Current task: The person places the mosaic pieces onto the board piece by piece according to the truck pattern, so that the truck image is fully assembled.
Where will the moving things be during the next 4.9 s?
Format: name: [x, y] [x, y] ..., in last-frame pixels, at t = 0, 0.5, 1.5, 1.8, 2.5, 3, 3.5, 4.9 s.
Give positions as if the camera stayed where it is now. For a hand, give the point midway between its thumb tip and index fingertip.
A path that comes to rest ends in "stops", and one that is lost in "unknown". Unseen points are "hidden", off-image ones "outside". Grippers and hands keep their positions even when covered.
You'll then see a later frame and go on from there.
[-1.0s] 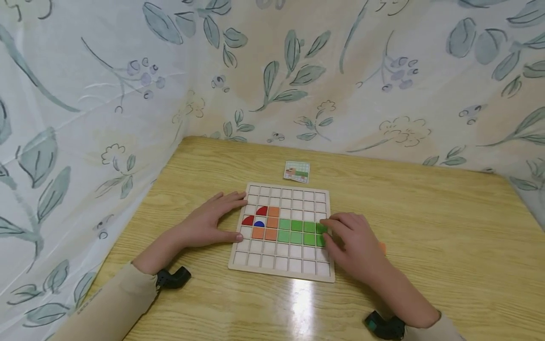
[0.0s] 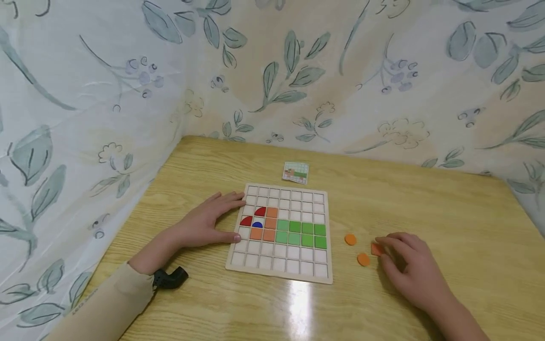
orange square tile: [376, 249] [376, 249] [368, 243] [352, 236] [314, 233] [281, 240] [257, 240] [243, 233]
right hand: [379, 250] [377, 252] [369, 246] [353, 240] [315, 236] [283, 242] [257, 242] [242, 236]

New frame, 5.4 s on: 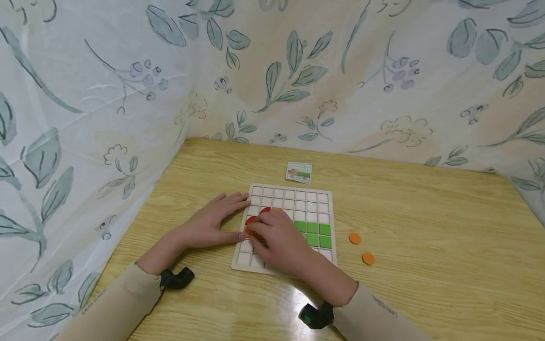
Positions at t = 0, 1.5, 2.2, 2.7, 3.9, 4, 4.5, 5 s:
orange round tile: [355, 238] hidden [356, 237] [354, 237] [325, 247] [320, 248] [314, 253] [313, 253]
right hand: [249, 237] [333, 235] [354, 239] [354, 239] [326, 251] [321, 252] [313, 255] [313, 255]

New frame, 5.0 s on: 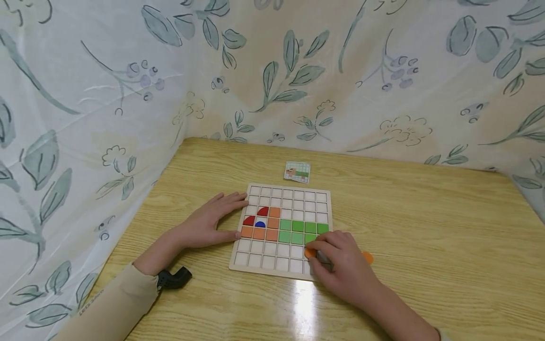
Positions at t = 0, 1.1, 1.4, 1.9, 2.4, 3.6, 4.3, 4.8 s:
orange round tile: [367, 258] [367, 258] [367, 258] [367, 258] [367, 259] [361, 255] [317, 246] [287, 245]
right hand: [310, 255] [334, 254] [348, 254] [359, 262] [365, 261] [361, 259] [318, 249] [289, 247]

